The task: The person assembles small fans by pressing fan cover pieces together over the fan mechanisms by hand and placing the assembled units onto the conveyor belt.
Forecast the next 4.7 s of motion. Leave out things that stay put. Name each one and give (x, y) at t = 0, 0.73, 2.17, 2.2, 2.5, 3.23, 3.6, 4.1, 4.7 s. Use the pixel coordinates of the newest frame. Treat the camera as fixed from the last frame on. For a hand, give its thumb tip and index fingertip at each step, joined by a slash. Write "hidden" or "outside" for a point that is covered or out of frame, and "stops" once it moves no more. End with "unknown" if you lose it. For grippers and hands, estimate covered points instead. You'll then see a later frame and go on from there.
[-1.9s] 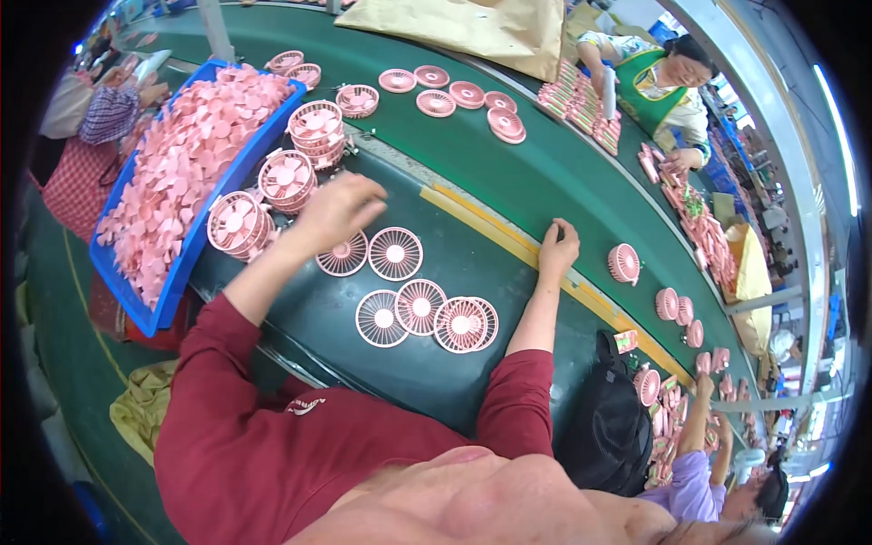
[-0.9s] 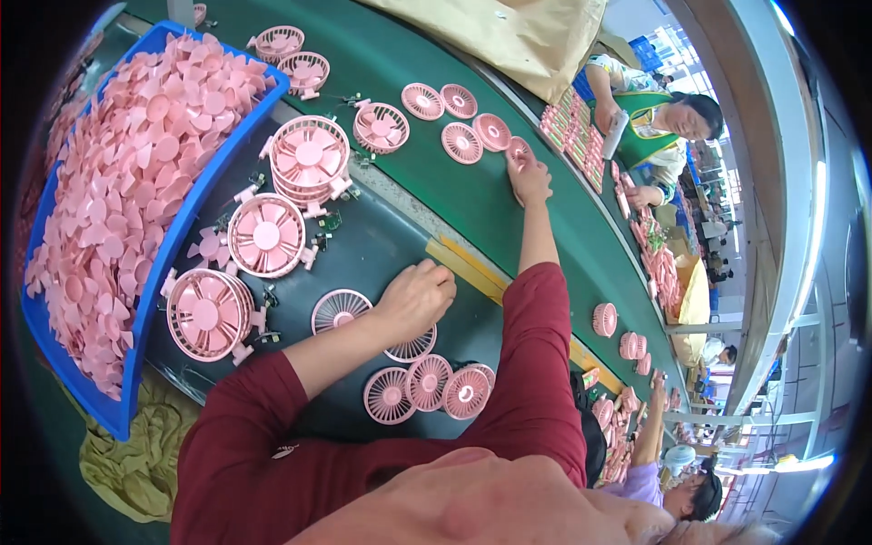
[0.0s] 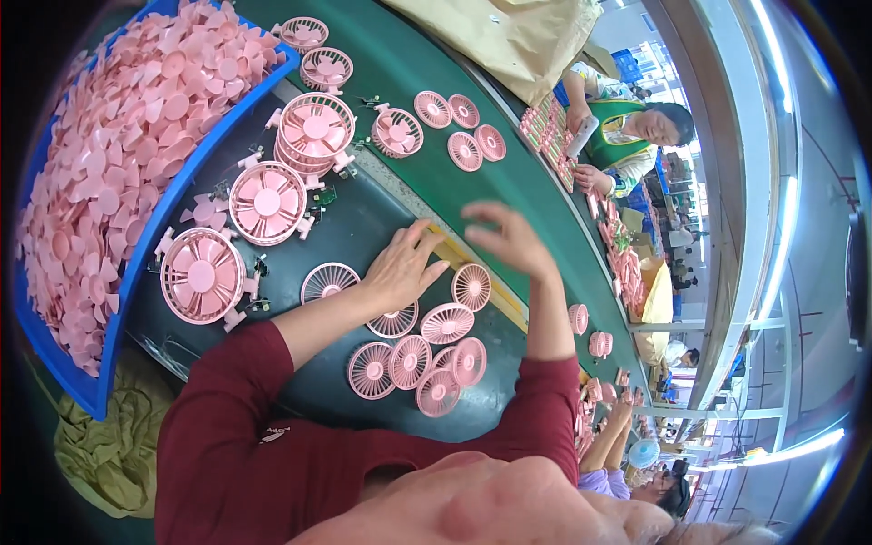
pink fan body with blades: (396, 132) (396, 132) (396, 132) (396, 132) (396, 132) (489, 221) (527, 287) (555, 357) (574, 361)
pink round fan grille: (465, 151) (484, 231) (486, 348) stops
pink round fan grille: (489, 143) (474, 183) (483, 340) stops
pink round fan grille: hidden (472, 178) (486, 260) (483, 260) (451, 322) stops
pink round fan grille: (463, 110) hidden (508, 271) (510, 275) (511, 294) (488, 340) stops
pink round fan grille: (433, 109) (433, 109) (526, 270) (530, 277) (561, 287) (560, 332) (598, 360) (589, 383) (585, 371)
left hand: (439, 266)/(437, 238) (438, 271)/(436, 243) (427, 271)/(435, 245) (425, 270)/(434, 244) (424, 260)/(428, 232) (450, 192)/(439, 181) (478, 219)/(472, 214) (453, 237)/(470, 248) (489, 278)/(487, 248)
right hand: (466, 236)/(467, 210) (468, 204)/(477, 174) (506, 268)/(510, 249) (508, 273)/(512, 253) (519, 265)/(517, 255) (502, 296)/(504, 281) (515, 284)/(524, 268) (442, 293)/(489, 258) (497, 261)/(468, 240)

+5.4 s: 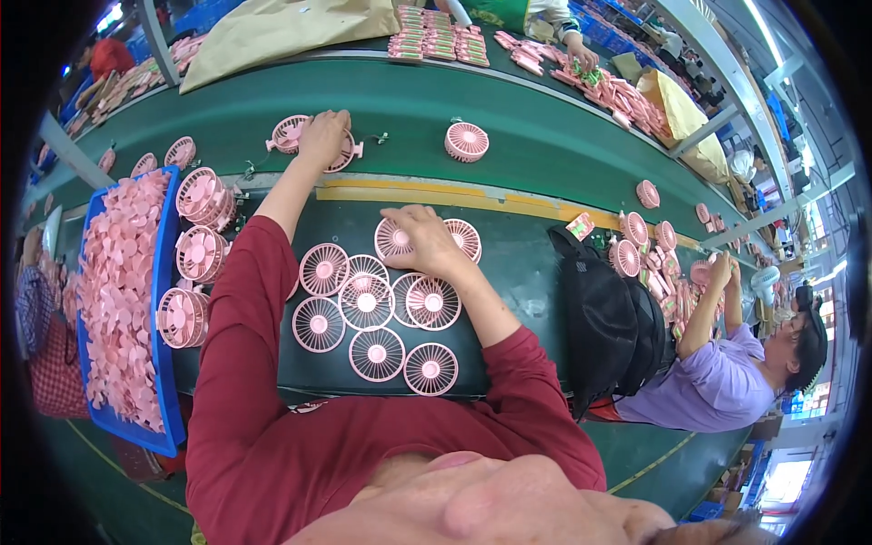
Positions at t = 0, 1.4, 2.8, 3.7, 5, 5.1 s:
pink fan body with blades: (335, 149) (390, 197) (481, 166) stops
pink fan body with blades: (290, 134) (290, 134) (382, 205) (368, 191) (494, 213) (494, 213)
pink fan body with blades: (180, 153) (180, 153) (180, 153) (180, 153) (318, 235) (310, 253)
pink round fan grille: (398, 238) (407, 205) (482, 165) stops
pink round fan grille: (398, 246) (398, 246) (398, 246) (398, 246) (382, 189) (378, 202)
pink round fan grille: (458, 240) (458, 240) (390, 199) (388, 185) (496, 211) (496, 211)
left hand: (340, 129)/(341, 127) (384, 182)/(372, 155) (356, 167)/(375, 167) (409, 184)/(399, 157) (367, 148)/(386, 158) (365, 156)/(394, 166)
right hand: (388, 261)/(387, 212) (396, 175)/(376, 170) (371, 224)/(401, 163) (420, 154)/(382, 159) (384, 197)/(406, 149) (378, 205)/(397, 156)

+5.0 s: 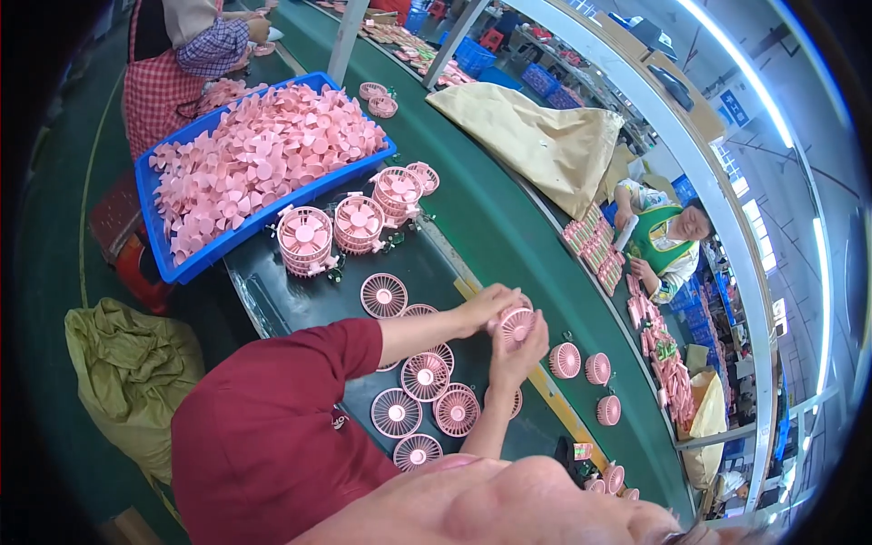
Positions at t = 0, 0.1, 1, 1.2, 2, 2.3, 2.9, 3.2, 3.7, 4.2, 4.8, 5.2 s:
pink fan body with blades: (512, 324) (505, 330) (511, 312) (551, 325) (598, 392) stops
pink fan body with blades: (421, 178) (421, 178) (421, 178) (421, 178) (487, 254) (501, 318) (495, 323) (491, 326) (545, 330) (586, 341) stops
pink fan body with blades: (396, 187) (396, 187) (396, 187) (396, 187) (396, 187) (396, 187) (396, 187) (396, 187) (396, 187) (409, 193) (468, 329) (475, 346)
pink round fan grille: (420, 325) (420, 325) (420, 325) (420, 325) (420, 325) (420, 325) (420, 325) (420, 325) (420, 325) (426, 324) (476, 333) (477, 348)
pink round fan grille: (507, 401) (507, 401) (507, 401) (507, 401) (532, 375) (529, 344) (503, 332) (500, 334) (547, 329) (588, 340) stops
pink round fan grille: (518, 326) (511, 331) (516, 314) (554, 324) (568, 339) stops
left hand: (512, 287)/(514, 303) (507, 291)/(515, 313) (510, 304)/(508, 288) (495, 259)/(500, 234) (477, 236)/(472, 231) (498, 291)/(509, 300) (497, 318)/(503, 318) (503, 348)/(507, 323) (470, 248)/(489, 237) (413, 178)/(415, 178) (460, 288)/(473, 301) (445, 296)/(461, 303)
right hand: (496, 327)/(537, 313) (488, 328)/(529, 312) (524, 305)/(523, 294) (537, 326)/(565, 318) (553, 379)/(536, 363) (527, 345)/(528, 339) (494, 345)/(513, 322) (519, 347)/(497, 326) (545, 324)/(568, 322) (415, 321)/(431, 296) (434, 328)/(470, 317) (436, 336)/(469, 310)

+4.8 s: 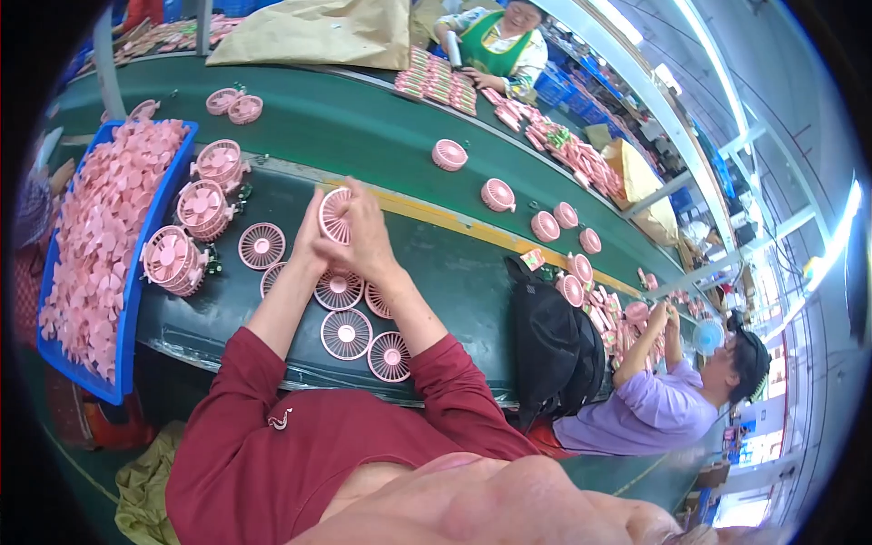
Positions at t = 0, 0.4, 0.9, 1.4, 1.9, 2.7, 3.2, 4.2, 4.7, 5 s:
pink fan body with blades: (332, 218) (342, 228) (313, 212) (399, 185) (501, 154) stops
pink fan body with blades: (245, 109) (245, 109) (245, 109) (245, 109) (287, 114) (378, 177) (358, 206) (392, 190) (485, 172) (485, 172)
pink fan body with blades: (223, 101) (223, 101) (223, 101) (223, 101) (223, 101) (223, 101) (223, 101) (223, 101) (304, 122) (329, 143)
pink round fan grille: (339, 217) (349, 228) (319, 212) (402, 183) (501, 162) (501, 162) (501, 162) (501, 162) hidden hidden
pink round fan grille: (338, 285) (338, 285) (338, 285) (338, 285) (339, 285) (406, 189) (366, 206) (398, 191) (487, 171) (487, 171)
left hand: (321, 191)/(338, 194) (310, 207)/(329, 203) (332, 219)/(326, 207) (294, 172)/(284, 150) (288, 130)/(279, 119) (371, 164)/(368, 161) (341, 189)/(359, 187) (399, 186)/(393, 171) (313, 124)/(305, 105) (312, 140)/(307, 134)
right hand: (319, 241)/(341, 209) (323, 245)/(334, 203) (340, 209)/(325, 196) (403, 188)/(422, 168) (340, 297)/(338, 260) (394, 194)/(411, 190) (352, 218)/(367, 185) (408, 181)/(391, 175) (419, 198)/(434, 181) (333, 283)/(322, 246)

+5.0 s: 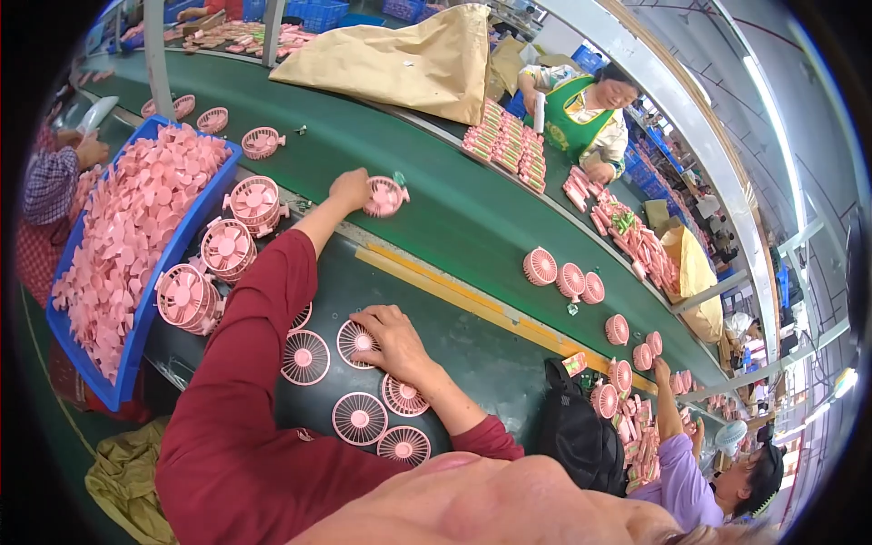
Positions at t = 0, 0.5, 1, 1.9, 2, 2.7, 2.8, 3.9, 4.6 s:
pink fan body with blades: (383, 196) (410, 253) (391, 305) (424, 270) (470, 263) (504, 265) stops
pink fan body with blades: (262, 142) (262, 142) (262, 142) (262, 142) (262, 142) (320, 168) (322, 165) (403, 297) (412, 284)
pink round fan grille: (405, 391) (405, 391) (405, 391) (405, 391) (405, 391) (404, 382) (403, 380) (402, 294) (418, 282)
pink round fan grille: (361, 342) (435, 294) (394, 300) (431, 268) (474, 259) (506, 264) stops
left hand: (365, 189)/(361, 181) (399, 259)/(406, 234) (377, 259)/(403, 266) (393, 288)/(386, 261) (346, 258)/(344, 236) (341, 157)/(335, 134) (342, 159)/(336, 135) (388, 262)/(414, 271) (414, 290)/(413, 272)
right hand: (357, 359)/(353, 318) (442, 285)/(455, 269) (370, 320)/(394, 275) (436, 257)/(436, 245) (459, 255)/(482, 239) (386, 389)/(388, 349) (391, 389)/(393, 348) (382, 312)/(405, 295) (428, 286)/(419, 267)

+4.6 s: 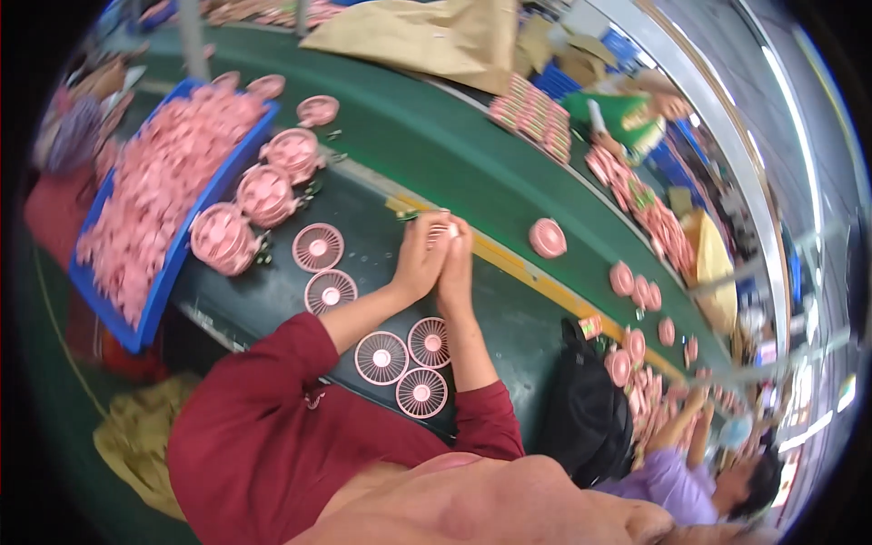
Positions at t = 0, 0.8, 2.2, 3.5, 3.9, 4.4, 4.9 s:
pink fan body with blades: (441, 234) (533, 284) stops
pink fan body with blades: (317, 110) (324, 121) (442, 253) (447, 244) stops
pink fan body with blades: (293, 153) (293, 153) (293, 153) (291, 153) (309, 157) (311, 153) (375, 183)
pink round fan grille: (317, 247) (317, 247) (317, 247) (317, 247) (348, 240) (391, 243) (424, 219)
pink round fan grille: (447, 234) (537, 283) stops
pink round fan grille: (431, 342) (425, 335) (448, 255) (448, 243) stops
left hand: (444, 237)/(443, 221) (357, 128)/(361, 114) (432, 215)/(455, 230) (314, 162)/(307, 146) (326, 163)/(314, 157) (293, 153)/(291, 147) (375, 167)/(376, 161)
right hand: (457, 234)/(448, 217) (422, 365)/(440, 318) (442, 254)/(462, 227) (347, 252)/(348, 216) (348, 241)/(351, 219) (381, 264)/(391, 229) (403, 238)/(436, 194)

